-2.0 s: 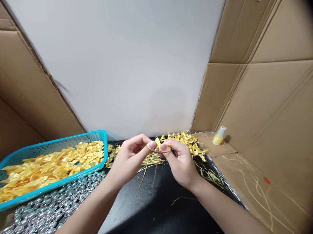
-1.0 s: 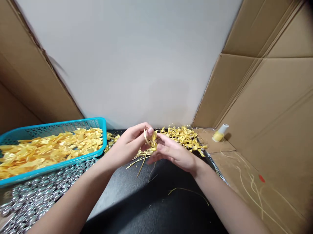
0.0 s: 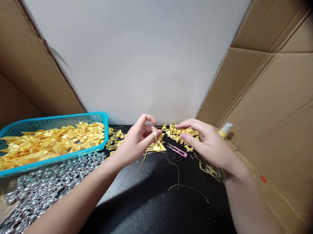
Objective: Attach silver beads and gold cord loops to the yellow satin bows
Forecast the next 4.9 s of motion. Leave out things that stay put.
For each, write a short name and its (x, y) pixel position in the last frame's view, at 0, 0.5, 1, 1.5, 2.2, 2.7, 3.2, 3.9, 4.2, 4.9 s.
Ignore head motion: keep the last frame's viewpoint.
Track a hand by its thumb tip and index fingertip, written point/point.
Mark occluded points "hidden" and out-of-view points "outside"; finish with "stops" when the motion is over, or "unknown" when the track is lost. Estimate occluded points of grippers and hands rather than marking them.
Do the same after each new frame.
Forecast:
yellow satin bow: (158, 143) (166, 144) (171, 137) (169, 134) (167, 139) (166, 141) (164, 135) (159, 126) (160, 126) (146, 119)
gold cord: (156, 135) (175, 147) (178, 145) (172, 146) (168, 146) (164, 140) (160, 133) (165, 130) (169, 138) (153, 146)
left hand: (162, 131)/(156, 127) (161, 133)/(163, 127) (174, 141)/(172, 154) (164, 140)/(157, 148) (166, 138)/(158, 150) (164, 137)/(164, 150) (159, 131)/(157, 145) (154, 125)/(151, 140) (154, 126)/(151, 141) (144, 120)/(136, 133)
right hand: (177, 137)/(173, 134) (166, 132)/(166, 132) (175, 128)/(173, 128) (172, 136)/(178, 142) (170, 141)/(176, 148) (171, 138)/(174, 148) (175, 134)/(180, 142) (179, 140)/(193, 158) (191, 162)/(218, 180) (165, 191)/(180, 205)

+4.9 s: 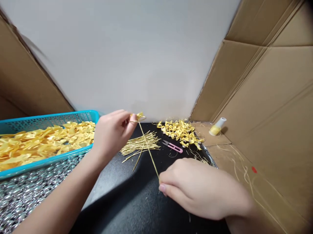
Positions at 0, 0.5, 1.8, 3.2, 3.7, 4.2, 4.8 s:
yellow satin bow: (139, 117) (145, 126) (150, 129) stops
gold cord: (147, 144) (146, 154) (145, 147) (147, 148) stops
pink thread snips: (173, 147) (167, 145) (162, 137) (159, 135) stops
left hand: (137, 118)/(129, 132) (143, 124)/(138, 136) (144, 127)/(135, 146) (148, 128)/(139, 146) (148, 128)/(145, 144) stops
right hand: (160, 189)/(175, 202) (164, 155)/(167, 152) (165, 145)/(161, 129) (162, 139)/(161, 130) (159, 141)/(160, 128) (162, 140)/(161, 131) (161, 140)/(162, 133)

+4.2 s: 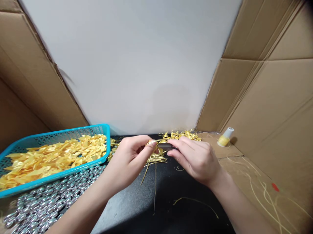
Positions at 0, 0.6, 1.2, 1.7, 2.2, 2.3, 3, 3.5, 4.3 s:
left hand: (157, 141)/(154, 157) (157, 142)/(153, 158) (157, 141)/(154, 157) (156, 141)/(147, 159) stops

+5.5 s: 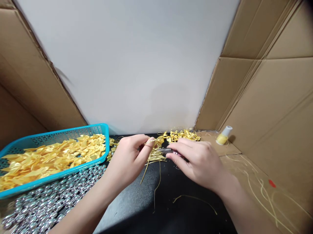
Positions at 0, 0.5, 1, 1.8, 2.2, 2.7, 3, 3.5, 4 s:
yellow satin bow: (159, 141) (162, 139) (160, 137) (158, 142) (158, 142) (158, 145) (158, 142) (161, 146) (162, 148)
gold cord: (160, 162) (158, 159) (162, 158) (156, 163) (157, 163) (158, 163) (150, 142) (151, 138) (146, 136)
pink thread snips: (168, 151) (170, 151) (179, 153) (168, 143) (168, 143) (168, 145) (173, 146) (171, 151) (173, 145)
left hand: (155, 139)/(143, 156) (157, 139)/(154, 153) (155, 138)/(147, 154) (157, 140)/(148, 157) (158, 140)/(151, 156) (158, 140)/(152, 156) (157, 139)/(150, 156) (159, 140)/(155, 158) (160, 142)/(157, 161)
right hand: (169, 153)/(170, 151) (154, 153)/(158, 154) (162, 156)/(164, 160) (167, 148)/(171, 138) (166, 149)/(170, 142) (167, 149)/(171, 145) (170, 156)/(174, 144) (164, 159)/(170, 144) (168, 150)/(171, 142)

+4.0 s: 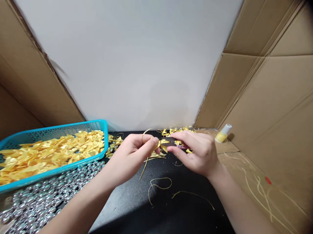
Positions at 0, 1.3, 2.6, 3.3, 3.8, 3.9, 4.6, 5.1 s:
gold cord: (146, 133) (150, 132) (154, 135) stops
pink thread snips: (173, 142) (172, 144) (172, 148) (175, 146) (172, 147) (172, 147) (176, 145) (181, 145)
right hand: (168, 147)/(171, 139) (169, 148)/(171, 142) (167, 152)/(171, 145) (169, 151)/(174, 146) (166, 151)/(172, 146) (167, 150)/(172, 146) (171, 150)/(178, 144) (177, 151)/(186, 143)

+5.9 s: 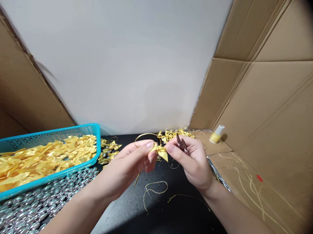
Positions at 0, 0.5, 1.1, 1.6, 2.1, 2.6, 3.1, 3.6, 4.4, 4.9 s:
yellow satin bow: (159, 150) (159, 146) (156, 144) (157, 148) (157, 148) (158, 149) (158, 149) (157, 147) (157, 140) (158, 142)
gold cord: (146, 134) (147, 135) (141, 142) (145, 138) (146, 137) (146, 136) (146, 136) (143, 139) (148, 138) (148, 152)
pink thread snips: (182, 145) (179, 140) (169, 147) (168, 148) (168, 148) (169, 148) (169, 148) (172, 149) (177, 145) (172, 148)
left hand: (156, 143)/(151, 163) (157, 140)/(155, 158) (155, 141)/(155, 161) (155, 143)/(157, 162) (157, 142)/(155, 163) (156, 143)/(155, 163) (158, 143)/(154, 161) (155, 141)/(153, 159) (155, 138)/(156, 153) (158, 145)/(166, 153)
right hand: (165, 147)/(166, 156) (164, 145)/(163, 149) (170, 153)/(169, 145) (170, 152)/(169, 147) (168, 152)/(170, 148) (169, 151)/(170, 148) (168, 151)/(171, 149) (165, 158)/(173, 147) (166, 142)/(166, 144) (156, 152)/(161, 151)

